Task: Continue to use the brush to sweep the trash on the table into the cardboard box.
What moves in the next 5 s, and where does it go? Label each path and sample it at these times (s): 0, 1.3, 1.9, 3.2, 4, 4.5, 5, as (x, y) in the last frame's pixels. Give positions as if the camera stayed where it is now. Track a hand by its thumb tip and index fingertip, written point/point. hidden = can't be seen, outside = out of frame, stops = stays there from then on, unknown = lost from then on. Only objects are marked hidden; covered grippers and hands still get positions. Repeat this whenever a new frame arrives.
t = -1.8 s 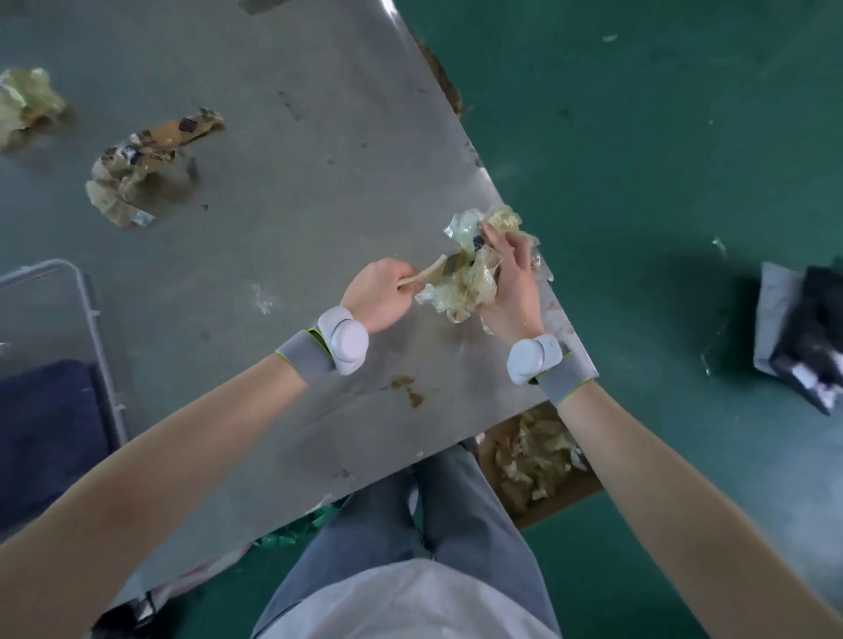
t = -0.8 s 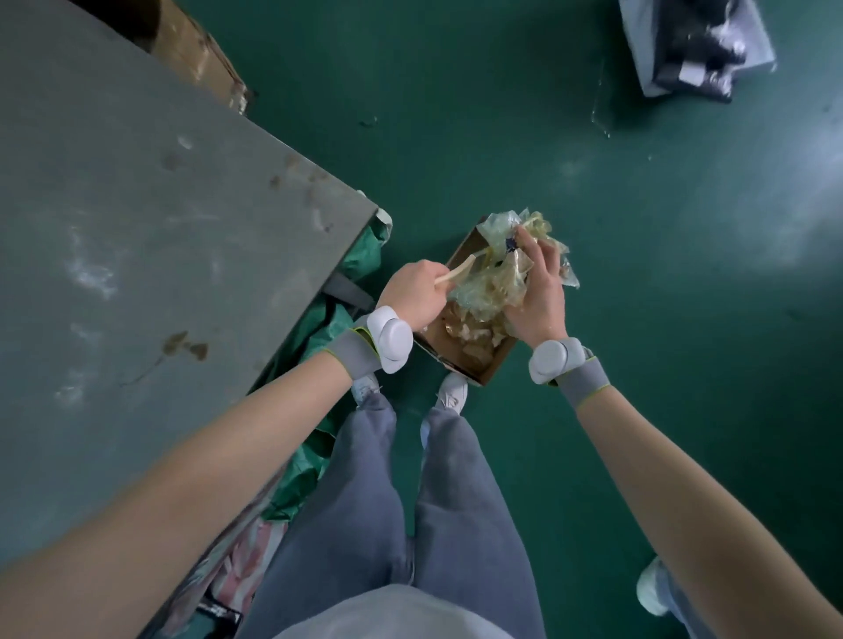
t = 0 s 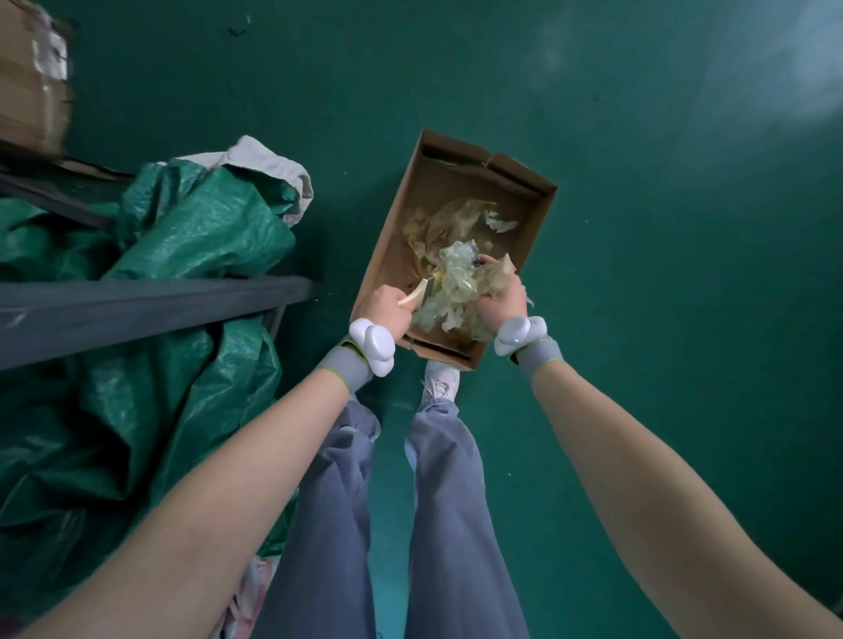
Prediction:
wooden-handled paintbrush: (420, 292) (428, 277) (425, 280) (139, 447) outside outside outside
large wad of clear crumpled tape: (461, 285) (480, 283) (441, 269) (441, 269) (441, 269) hidden hidden
left hand: (404, 310)/(408, 322) (407, 289)/(412, 293) (409, 291)/(410, 304) (129, 508)/(165, 535) outside outside outside
right hand: (479, 294)/(476, 264) (474, 275)/(476, 280) (464, 267)/(458, 268) (362, 325)/(332, 321) outside outside outside

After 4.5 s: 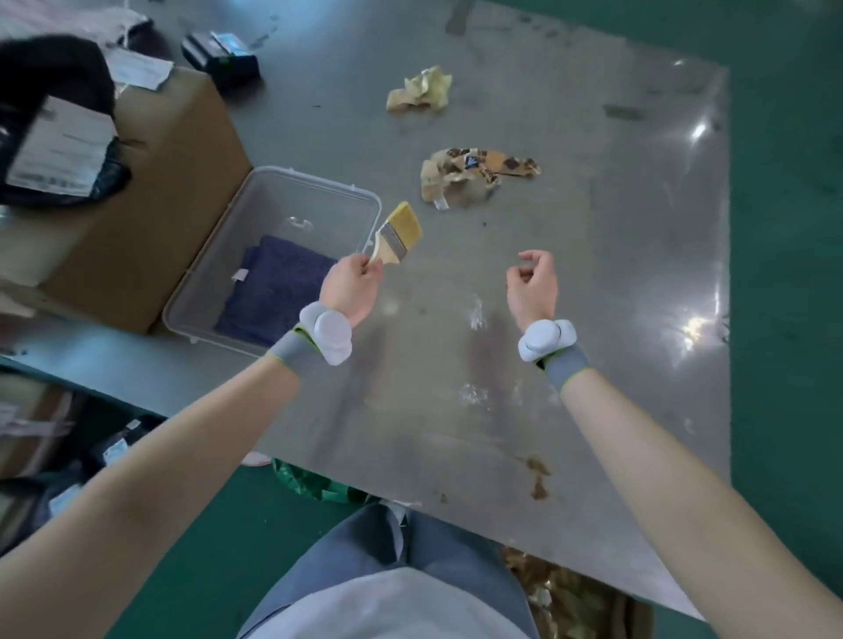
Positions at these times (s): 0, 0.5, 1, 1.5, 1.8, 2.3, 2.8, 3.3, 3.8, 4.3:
wooden-handled paintbrush: (391, 241) (382, 160) (383, 135) (403, 64) (412, 58) (437, 113) (457, 172) (468, 243) (488, 312) (536, 429)
brown printed tape scrap: (468, 171) (468, 171) (464, 157) (472, 152) (473, 154) (476, 155) (473, 181) (484, 247) (517, 313) (574, 443)
small yellowish tape wad: (421, 90) (421, 90) (421, 90) (421, 90) (421, 90) (454, 127) (471, 163) (485, 222) (528, 279) (594, 406)
left hand: (373, 255)/(372, 274) (366, 171)/(365, 194) (365, 145)/(363, 162) (380, 85)/(385, 76) (387, 81)/(389, 84) (407, 122)/(409, 129) (437, 179)/(434, 191) (453, 253)/(445, 270) (471, 321)/(456, 340) (512, 431)/(492, 440)
right hand: (516, 270)/(520, 256) (428, 185)/(475, 129) (443, 162)/(450, 151) (444, 144)/(462, 148) (457, 139)/(465, 145) (452, 154)/(487, 120) (467, 181)/(477, 143) (487, 248)/(488, 218) (522, 327)/(535, 283) (582, 459)/(603, 420)

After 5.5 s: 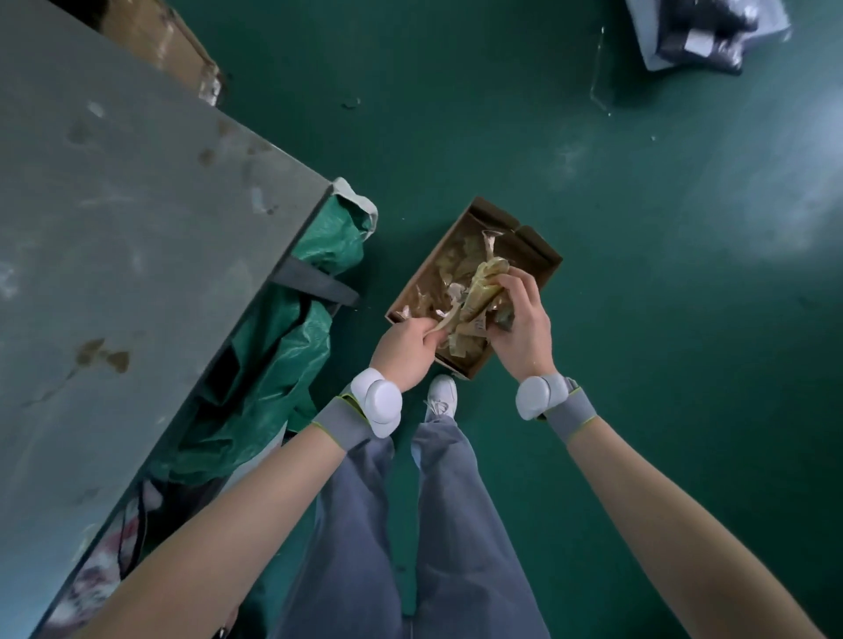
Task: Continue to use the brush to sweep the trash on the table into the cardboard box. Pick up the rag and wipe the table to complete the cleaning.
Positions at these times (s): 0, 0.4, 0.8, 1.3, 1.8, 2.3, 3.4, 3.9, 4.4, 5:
wooden-handled paintbrush: (452, 315) (452, 304) (453, 294) (457, 293) (430, 300) (396, 336) outside outside outside outside
brown printed tape scrap: (482, 312) (477, 312) (481, 307) (474, 305) (458, 306) (458, 306) hidden hidden hidden hidden
small yellowish tape wad: (486, 283) (480, 289) (481, 291) (472, 286) (454, 284) (454, 284) hidden hidden hidden hidden
left hand: (445, 326)/(439, 342) (444, 310)/(436, 327) (436, 300)/(440, 307) (443, 296)/(440, 307) (421, 307)/(415, 321) (387, 355)/(391, 375) outside outside outside outside
right hand: (486, 324)/(495, 282) (486, 314)/(491, 287) (481, 314)/(489, 298) (473, 311)/(481, 290) (491, 304)/(484, 301) (484, 335)/(470, 333) (7, 467)/outside outside outside outside

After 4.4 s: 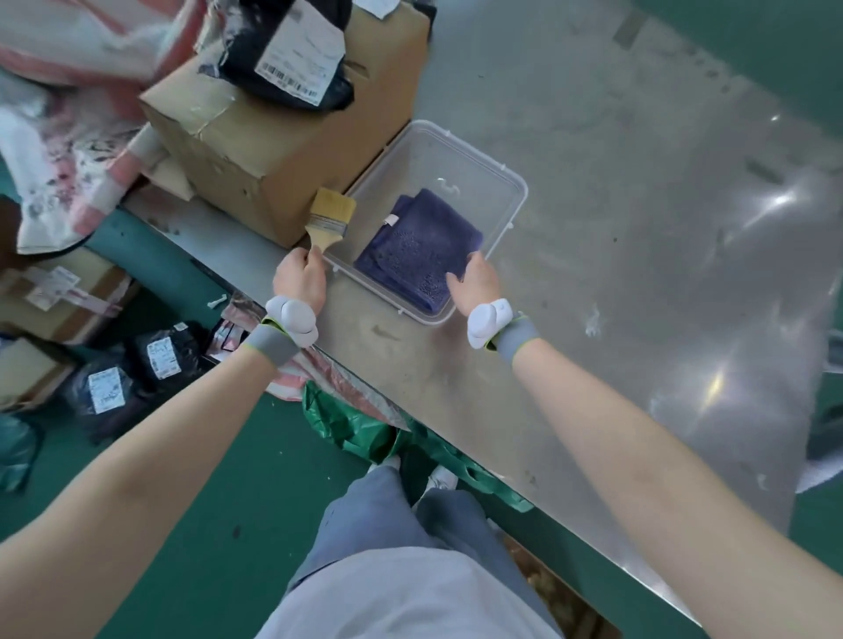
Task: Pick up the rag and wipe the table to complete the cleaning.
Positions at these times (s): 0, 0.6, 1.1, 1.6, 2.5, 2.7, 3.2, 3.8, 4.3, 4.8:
wooden-handled paintbrush: (327, 224) (332, 219) (389, 215) (387, 221) stops
blue rag: (420, 249) (423, 247) (517, 215) (555, 244) (564, 294) (592, 301) (708, 392) (593, 367) (514, 357) (621, 416)
left hand: (312, 247)/(319, 272) (316, 240)/(322, 262) (385, 233)/(372, 245) (374, 253)/(356, 242) (500, 324)/(492, 286) (523, 325)/(512, 286) (540, 348)/(539, 312) (469, 356)/(467, 315) (441, 362)/(447, 334) (507, 408)/(512, 374)
right hand: (452, 275)/(469, 264) (452, 255)/(451, 231) (524, 233)/(534, 191) (563, 270)/(574, 228) (549, 304)/(546, 284) (584, 311)/(581, 294) (692, 404)/(699, 385) (576, 368)/(584, 344) (486, 373)/(493, 354) (594, 415)/(606, 397)

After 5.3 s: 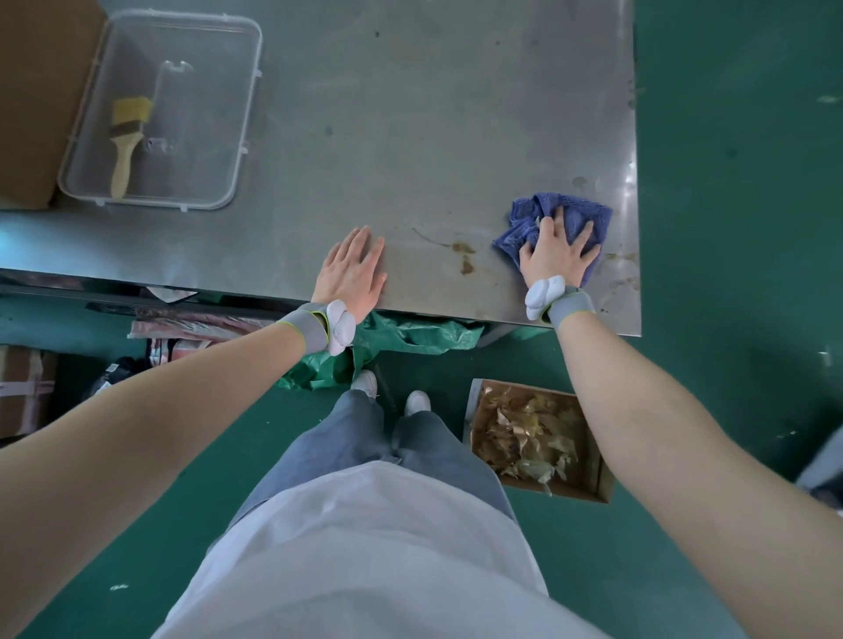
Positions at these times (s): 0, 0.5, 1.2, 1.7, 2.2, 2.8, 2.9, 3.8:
blue rag: (555, 237) (572, 293) (509, 259) (352, 244) (268, 274) (171, 163) (152, 147) (182, 143)
left hand: (381, 272)/(376, 238) (381, 283)/(377, 250) (294, 289)/(276, 257) (224, 287)/(211, 260) (165, 299)/(160, 283) (111, 237)/(107, 205) (103, 224)/(99, 191) (107, 188)/(108, 175)
right hand: (533, 249)/(546, 228) (542, 300)/(560, 283) (472, 262)/(486, 244) (324, 257)/(330, 225) (248, 298)/(249, 273) (168, 150)/(183, 151) (155, 134)/(170, 135) (181, 168)/(181, 138)

